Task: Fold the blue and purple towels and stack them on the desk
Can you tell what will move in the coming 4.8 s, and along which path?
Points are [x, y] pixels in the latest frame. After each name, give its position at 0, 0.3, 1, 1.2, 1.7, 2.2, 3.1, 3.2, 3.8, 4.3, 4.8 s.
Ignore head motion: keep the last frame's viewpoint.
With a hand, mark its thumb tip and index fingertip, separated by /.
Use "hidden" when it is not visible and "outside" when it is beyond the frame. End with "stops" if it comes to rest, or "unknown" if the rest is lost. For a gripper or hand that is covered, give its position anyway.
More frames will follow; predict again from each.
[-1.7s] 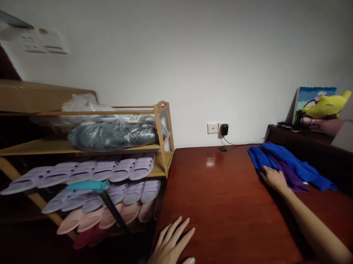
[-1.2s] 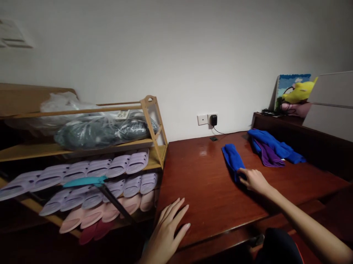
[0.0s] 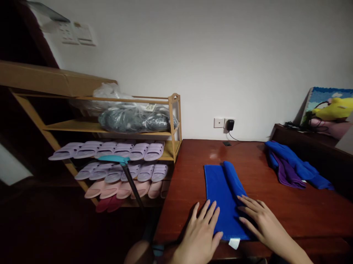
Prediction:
blue towel with white tag: [225, 198] [228, 200] [233, 201] [234, 202] [228, 202] [223, 206] [222, 201] stops
left hand: [222, 234]/[223, 208] [211, 237]/[216, 210] [223, 225]/[220, 199] unknown
right hand: [242, 221]/[235, 210] [265, 218]/[258, 209] [266, 209]/[258, 196] [264, 203]/[259, 187] [268, 215]/[259, 195] [239, 175]/[239, 166] [247, 199]/[242, 182] [253, 207]/[246, 187] [285, 207]/[277, 191] [286, 184]/[285, 179] [239, 177]/[238, 170]

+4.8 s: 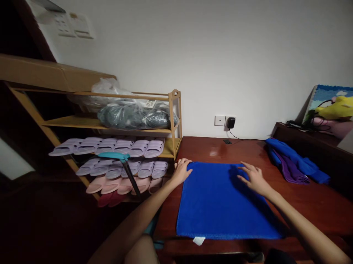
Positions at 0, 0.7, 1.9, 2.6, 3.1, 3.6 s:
blue towel with white tag: [221, 198] [221, 200] [229, 197] [236, 204] [234, 202] [235, 200]
left hand: [191, 169]/[192, 162] [194, 164]/[197, 165] [198, 179]/[193, 167] [191, 186]/[189, 171] stops
right hand: [239, 176]/[238, 169] [203, 170]/[201, 168] [261, 176]/[267, 172] [279, 178]/[278, 174] [288, 166]/[291, 169] [281, 162]/[285, 162]

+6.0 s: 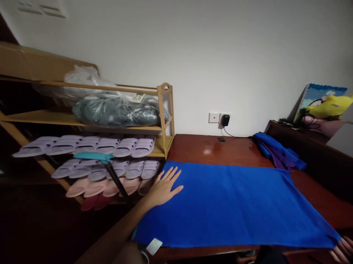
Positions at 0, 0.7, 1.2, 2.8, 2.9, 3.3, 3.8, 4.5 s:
blue towel with white tag: [232, 203] [233, 204] [230, 202] [227, 196] stops
left hand: [182, 187]/[181, 172] [183, 187]/[182, 172] [181, 174]/[179, 163] [180, 171]/[178, 161] [180, 173]/[178, 163] [181, 177]/[178, 165] [176, 188]/[177, 173] [166, 200]/[170, 183]

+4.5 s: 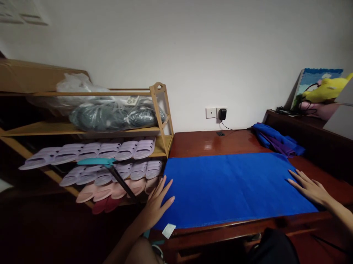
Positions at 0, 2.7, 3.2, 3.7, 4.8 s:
blue towel with white tag: [231, 186] [233, 183] [227, 186] [227, 171] [230, 155]
left hand: [170, 196]/[172, 180] [229, 146]/[227, 145] [215, 135]/[214, 133] [194, 127]/[193, 123] [185, 118]/[184, 117]

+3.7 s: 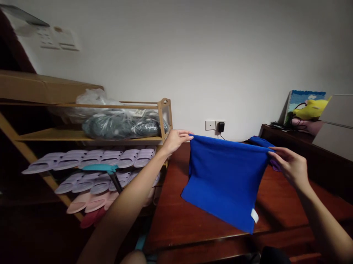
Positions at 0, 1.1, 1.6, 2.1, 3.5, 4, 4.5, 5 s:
blue towel with white tag: [223, 180] [225, 164] [227, 170] [218, 213] [212, 209] [212, 205] [210, 198] [208, 188]
left hand: [194, 138]/[193, 135] [187, 131]/[187, 130] [170, 121]/[168, 129] [171, 151]/[169, 158] [200, 176]/[198, 167] [202, 170]/[200, 162] [194, 168]/[190, 161] [193, 162]/[191, 156]
right hand: [269, 153]/[269, 149] [280, 134]/[279, 134] [310, 130]/[302, 133] [282, 156]/[280, 160] [212, 175]/[212, 166] [212, 169]/[213, 161] [215, 167]/[216, 160] [214, 161]/[216, 154]

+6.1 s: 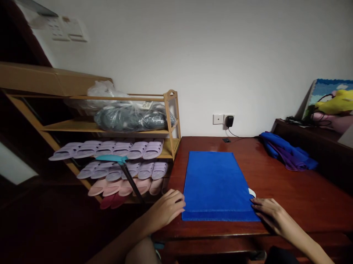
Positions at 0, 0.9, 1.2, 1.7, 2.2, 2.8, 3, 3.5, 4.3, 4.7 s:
blue towel with white tag: [215, 184] [215, 184] [216, 184] [215, 184] [214, 182] [211, 186] [207, 173] [206, 165] [199, 151] [200, 151]
left hand: [183, 209]/[184, 211] [181, 209]/[184, 212] [182, 207]/[184, 211] [200, 171]/[201, 164] [206, 172]/[200, 162] [207, 200]/[206, 182] [203, 185]/[202, 171] [202, 175]/[198, 165] [196, 159]/[193, 152] unknown
right hand: [258, 215]/[250, 208] [255, 210]/[251, 210] [259, 207]/[253, 206] [229, 171]/[231, 162] [219, 170]/[225, 161] [224, 198]/[225, 181] [218, 183]/[220, 170] [211, 175]/[216, 165] [203, 159]/[208, 152] [206, 161]/[211, 154]

